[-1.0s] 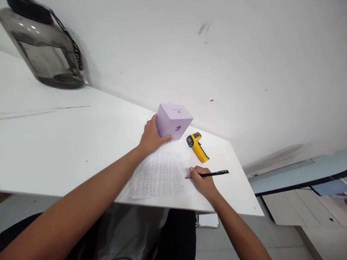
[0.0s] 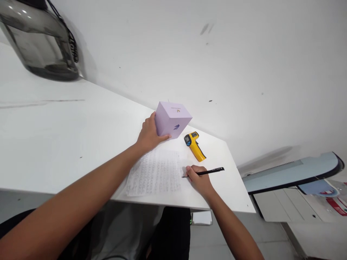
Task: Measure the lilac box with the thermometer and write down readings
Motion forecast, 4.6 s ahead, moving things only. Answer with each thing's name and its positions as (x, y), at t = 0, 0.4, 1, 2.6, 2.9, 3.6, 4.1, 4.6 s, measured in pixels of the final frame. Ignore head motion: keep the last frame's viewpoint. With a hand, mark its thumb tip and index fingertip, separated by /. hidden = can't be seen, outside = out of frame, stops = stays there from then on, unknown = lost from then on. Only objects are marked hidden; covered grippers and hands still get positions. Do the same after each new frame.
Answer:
yellow infrared thermometer: (194, 145) (194, 145) (194, 145) (199, 138) (187, 139) (186, 138) (191, 139) (193, 141)
black pen: (204, 173) (205, 171) (205, 172) (172, 162) stops
left hand: (171, 137)/(156, 112) (171, 138)/(156, 111) (170, 137)/(156, 111) (168, 131)/(154, 110) (168, 126)/(154, 111) unknown
right hand: (185, 167)/(186, 179) (187, 164)/(187, 177) (186, 165)/(187, 178) (192, 142)/(194, 145) (176, 150)/(180, 147) (175, 148)/(178, 144) (179, 148)/(186, 139) (190, 145)/(194, 140)

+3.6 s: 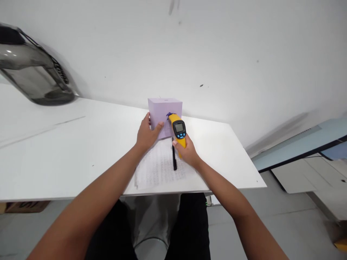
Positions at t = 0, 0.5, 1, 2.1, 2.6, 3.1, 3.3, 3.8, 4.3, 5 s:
yellow infrared thermometer: (178, 130) (184, 129) (190, 131) (192, 135) (192, 135) (192, 135) (192, 135) (192, 135) (192, 135) (188, 133)
black pen: (174, 154) (174, 154) (174, 154) (202, 162) (203, 161) (203, 161) (203, 161) (204, 161) (207, 159) (170, 160)
right hand: (172, 142)/(176, 137) (176, 141)/(183, 131) (189, 135)/(193, 130) (195, 152)/(188, 165) (188, 156)/(190, 168) (189, 157)/(190, 168) (189, 156)/(190, 167) (191, 154)/(191, 166) (194, 150)/(192, 160) (186, 141)/(192, 138)

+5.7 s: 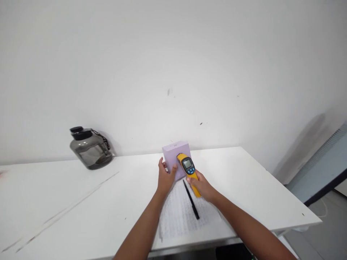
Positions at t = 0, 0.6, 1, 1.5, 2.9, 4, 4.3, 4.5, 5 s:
lilac box: (176, 159) (179, 159) (178, 159) (179, 159) (181, 158) (184, 167) stops
yellow infrared thermometer: (188, 169) (207, 155) (201, 155) (201, 164) (206, 167) stops
black pen: (191, 200) (191, 200) (191, 200) (191, 200) (223, 197) stops
left hand: (175, 163)/(164, 157) (177, 162)/(166, 156) (178, 162)/(166, 156) (178, 162)/(167, 156) (181, 165)/(168, 155) (213, 251)/(207, 222) (209, 239)/(207, 216) stops
right hand: (186, 179)/(187, 177) (200, 166)/(202, 153) (198, 163)/(204, 152) (199, 171)/(203, 163) (208, 194)/(213, 209) (207, 196)/(212, 208) stops

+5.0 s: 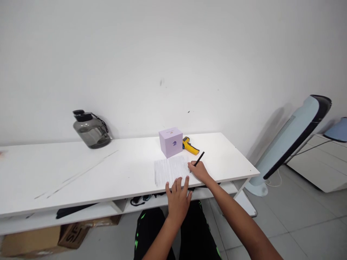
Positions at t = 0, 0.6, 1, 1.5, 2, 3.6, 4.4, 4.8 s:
yellow infrared thermometer: (190, 146) (190, 146) (190, 146) (190, 146) (190, 146) (186, 139) (178, 145) (178, 144)
black pen: (197, 161) (198, 161) (198, 162) (198, 162) (202, 161) (173, 171) stops
left hand: (188, 189)/(189, 176) (188, 189)/(189, 176) (188, 189)/(189, 176) (189, 188)/(188, 177) (188, 189)/(188, 177) (169, 151)/(159, 143) (168, 147)/(161, 144) (169, 147)/(162, 144)
right hand: (188, 163)/(192, 171) (189, 162)/(192, 170) (189, 163)/(192, 171) (190, 162)/(194, 170) (191, 158)/(191, 167) (180, 144)/(183, 144) (176, 153)/(178, 153) (176, 153)/(178, 152)

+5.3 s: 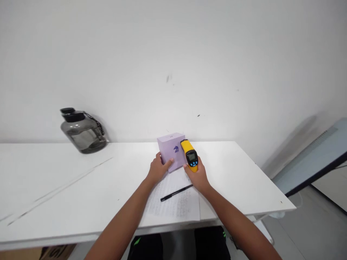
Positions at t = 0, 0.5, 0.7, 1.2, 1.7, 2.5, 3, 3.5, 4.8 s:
yellow infrared thermometer: (190, 156) (202, 148) (202, 148) (201, 148) (194, 154) (198, 159) stops
black pen: (177, 192) (177, 192) (177, 192) (177, 192) (177, 192) (186, 175) (210, 195) (209, 194) (213, 194)
left hand: (172, 158)/(164, 153) (171, 158)/(162, 152) (171, 158)/(162, 152) (172, 158)/(162, 153) (172, 161)/(161, 153) (188, 228)/(186, 209) (188, 221)/(188, 203) (185, 218)/(188, 203) (181, 215)/(187, 205)
right hand: (184, 165)/(187, 156) (195, 154)/(200, 149) (195, 155)/(199, 149) (197, 156)/(202, 148) (193, 160)/(197, 155) (197, 177)/(194, 177) (194, 186)/(195, 194) (194, 190)/(197, 201) (196, 188)/(199, 199)

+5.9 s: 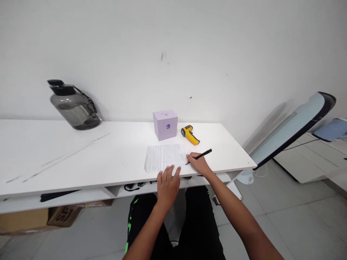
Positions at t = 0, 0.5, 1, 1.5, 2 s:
yellow infrared thermometer: (189, 134) (189, 134) (189, 134) (184, 130) (187, 124)
black pen: (199, 157) (190, 159) (173, 151) (169, 145) (169, 145)
left hand: (176, 176)/(179, 168) (177, 177)/(179, 167) (181, 177)/(172, 165) (162, 137)/(146, 125) (161, 140)/(145, 125)
right hand: (186, 155)/(190, 162) (187, 155)/(184, 148) (182, 148)/(180, 141) (185, 137)/(189, 131) (183, 131)/(186, 127)

